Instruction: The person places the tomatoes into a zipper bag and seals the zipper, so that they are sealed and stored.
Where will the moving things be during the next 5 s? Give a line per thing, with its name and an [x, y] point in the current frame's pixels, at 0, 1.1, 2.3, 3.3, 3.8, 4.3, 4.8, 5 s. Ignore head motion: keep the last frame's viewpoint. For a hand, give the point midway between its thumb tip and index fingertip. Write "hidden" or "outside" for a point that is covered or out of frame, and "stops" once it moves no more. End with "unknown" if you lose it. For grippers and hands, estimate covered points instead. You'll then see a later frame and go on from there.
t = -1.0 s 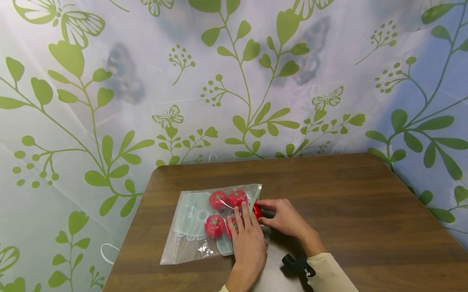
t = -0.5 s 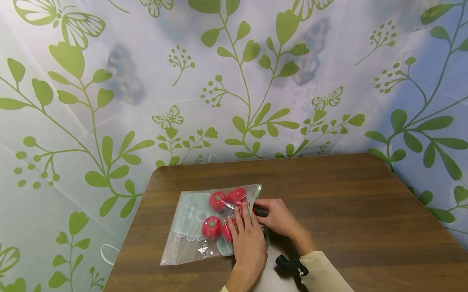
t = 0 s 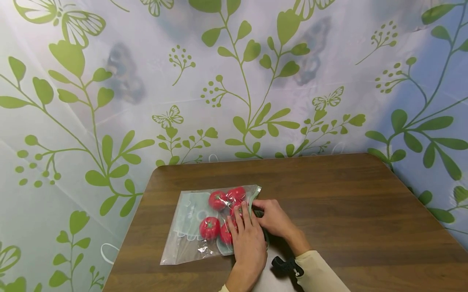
clear zipper bag: [214, 224] [215, 224] [217, 222] [219, 221] [220, 220] [227, 228] [240, 231] [244, 230]
red tomato: [238, 211] [240, 212] [240, 212] [240, 212] [240, 212] [246, 213] [253, 217] [256, 217]
left hand: [260, 224] [269, 222] [249, 192] [256, 183] [255, 186] [244, 188] [244, 182] [244, 180]
right hand: [250, 214] [264, 208] [278, 241] [253, 259] [255, 248] [268, 243] [292, 229] [298, 222]

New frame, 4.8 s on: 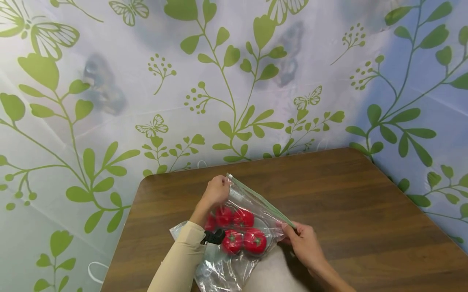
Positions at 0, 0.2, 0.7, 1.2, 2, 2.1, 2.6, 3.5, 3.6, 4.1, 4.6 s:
clear zipper bag: [231, 234] [235, 233] [249, 229] stops
red tomato: [244, 219] [246, 219] [255, 214] stops
right hand: [282, 227] [287, 219] [298, 205] [304, 191] [246, 177] [240, 176] [236, 177] [241, 181] [242, 182] [248, 186] [256, 189]

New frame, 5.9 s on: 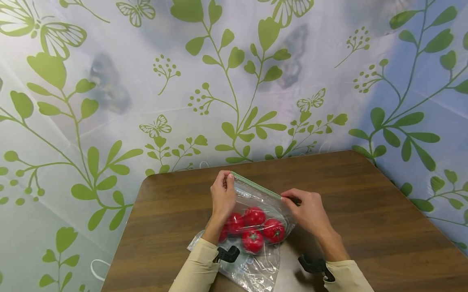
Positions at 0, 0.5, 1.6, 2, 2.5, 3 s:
right hand: [285, 199] [293, 201] [307, 204] [306, 203] [301, 197] [298, 195]

